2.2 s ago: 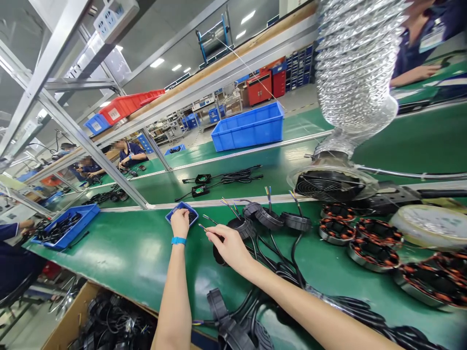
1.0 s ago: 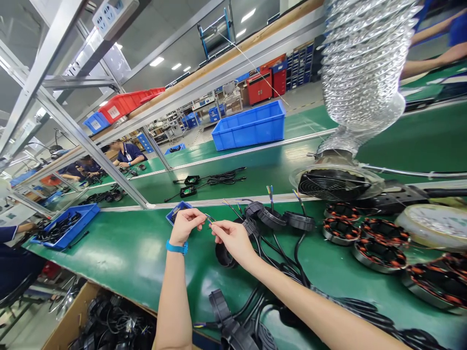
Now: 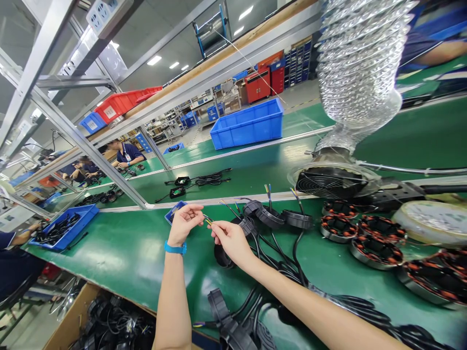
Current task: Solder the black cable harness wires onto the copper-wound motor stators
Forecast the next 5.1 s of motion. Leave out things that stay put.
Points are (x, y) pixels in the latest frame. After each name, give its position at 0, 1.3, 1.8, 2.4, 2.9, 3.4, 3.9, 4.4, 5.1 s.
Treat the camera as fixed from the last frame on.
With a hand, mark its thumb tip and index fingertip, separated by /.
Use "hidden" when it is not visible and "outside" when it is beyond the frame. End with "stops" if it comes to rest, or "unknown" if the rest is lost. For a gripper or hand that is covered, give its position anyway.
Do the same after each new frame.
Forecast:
left hand: (204, 216)/(202, 208) (211, 220)/(211, 213) (205, 220)/(209, 221) (206, 228)/(207, 230) (205, 213)/(205, 212) (209, 217)/(206, 218) (209, 216)/(206, 217) (208, 218)/(213, 221) (215, 230)/(213, 219)
right hand: (212, 224)/(208, 231) (211, 229)/(209, 241) (214, 226)/(211, 232) (214, 228)/(210, 235) (214, 228)/(211, 238) (214, 228)/(211, 238) (214, 228)/(211, 237) (215, 228)/(212, 238) (214, 235)/(211, 215)

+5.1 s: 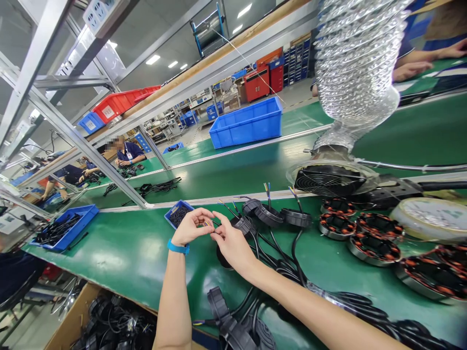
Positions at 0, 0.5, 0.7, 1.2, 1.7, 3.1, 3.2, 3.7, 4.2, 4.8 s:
black round housing with cable harness: (217, 304) (217, 304) (217, 304) (221, 284) (225, 264) (231, 236) (232, 234) (231, 237) (231, 238) (227, 242)
left hand: (215, 229)/(213, 218) (192, 207)/(196, 211) (188, 206)/(191, 210) (192, 216)/(189, 215) (188, 215)/(190, 217) (220, 218)/(227, 215) (221, 218)/(227, 216) (209, 208)/(211, 208) stops
right hand: (214, 234)/(211, 214) (209, 262)/(195, 238) (206, 276)/(194, 261) (215, 337)/(211, 328) (209, 236)/(201, 237) (226, 213)/(222, 215) (227, 213)/(222, 215) (224, 214)/(221, 218) (224, 214)/(221, 220) (224, 220)/(226, 221)

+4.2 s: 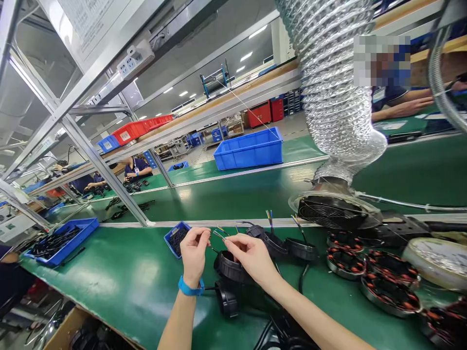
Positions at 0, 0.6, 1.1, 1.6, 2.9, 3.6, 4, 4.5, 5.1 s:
black round housing with cable harness: (231, 266) (227, 271) (222, 283) (226, 278) (230, 272) stops
left hand: (208, 231)/(210, 233) (210, 231)/(212, 234) (217, 244)/(219, 242) (210, 234)/(212, 232) (216, 239)/(219, 238) (210, 232)/(214, 231) (213, 233)/(217, 233) (212, 234)/(214, 234) (217, 239)/(223, 240)

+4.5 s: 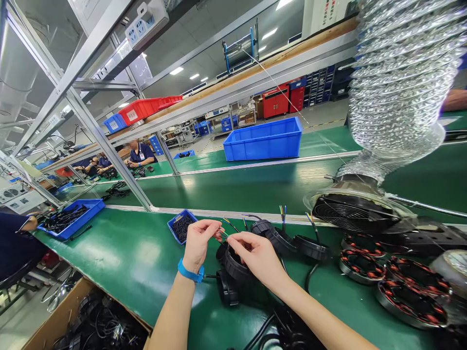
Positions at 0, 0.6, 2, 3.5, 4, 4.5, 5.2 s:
black round housing with cable harness: (236, 263) (238, 263) hidden (227, 273) stops
black round housing with cable harness: hidden hidden hidden outside (226, 258) (227, 262) (233, 257)
left hand: (219, 224)/(221, 224) (224, 230)/(230, 231) (195, 219)/(196, 221) (191, 220)/(194, 221) (191, 220)/(194, 221) (199, 216)/(200, 216) (211, 217)/(206, 212)
right hand: (228, 239)/(226, 246) (230, 237)/(227, 244) (206, 308)/(210, 310) outside (220, 228)/(216, 232) (212, 230)/(211, 231) (217, 228)/(216, 232)

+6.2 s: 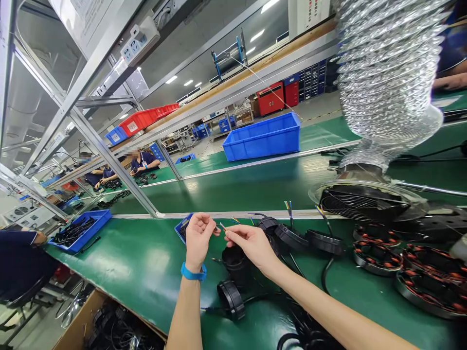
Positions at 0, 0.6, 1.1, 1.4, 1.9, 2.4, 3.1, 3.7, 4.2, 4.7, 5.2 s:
left hand: (215, 221)/(209, 218) (215, 226)/(211, 222) (220, 227)/(215, 223) (215, 222)/(210, 221) (216, 221)/(211, 220) (217, 222)/(213, 222) (215, 224)/(213, 220) (218, 228)/(222, 226) (215, 224)/(213, 215) (218, 228)/(218, 221) (217, 227)/(215, 220)
right hand: (224, 231)/(223, 234) (223, 234)/(220, 238) (225, 231)/(223, 236) (225, 230)/(224, 236) (225, 230)/(225, 238) (226, 229)/(226, 238) (227, 229)/(227, 238) (228, 229)/(227, 237) (226, 232)/(226, 240) (225, 235)/(225, 244) (226, 233)/(224, 237)

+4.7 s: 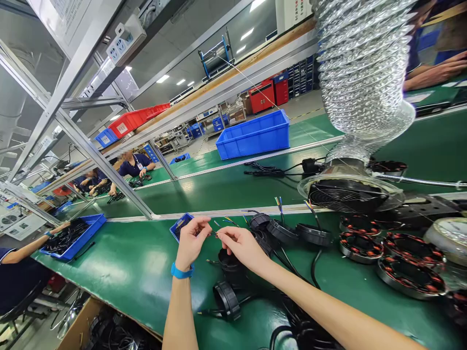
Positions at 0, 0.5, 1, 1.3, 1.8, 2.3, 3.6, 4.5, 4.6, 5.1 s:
left hand: (211, 227)/(211, 220) (211, 227)/(209, 219) (221, 231)/(220, 234) (225, 239)/(224, 241) (191, 228)/(191, 228) (193, 228)/(193, 229) (189, 227)/(192, 227) (217, 226)/(218, 224) (226, 231)/(226, 230) (234, 235)/(236, 234)
right hand: (218, 233)/(218, 242) (219, 232)/(218, 236) (220, 239)/(213, 231) (221, 241)/(220, 218) (218, 243)/(212, 220) outside (236, 231)/(227, 226) (240, 230)/(235, 236) (240, 230)/(236, 234) (237, 231)/(240, 242)

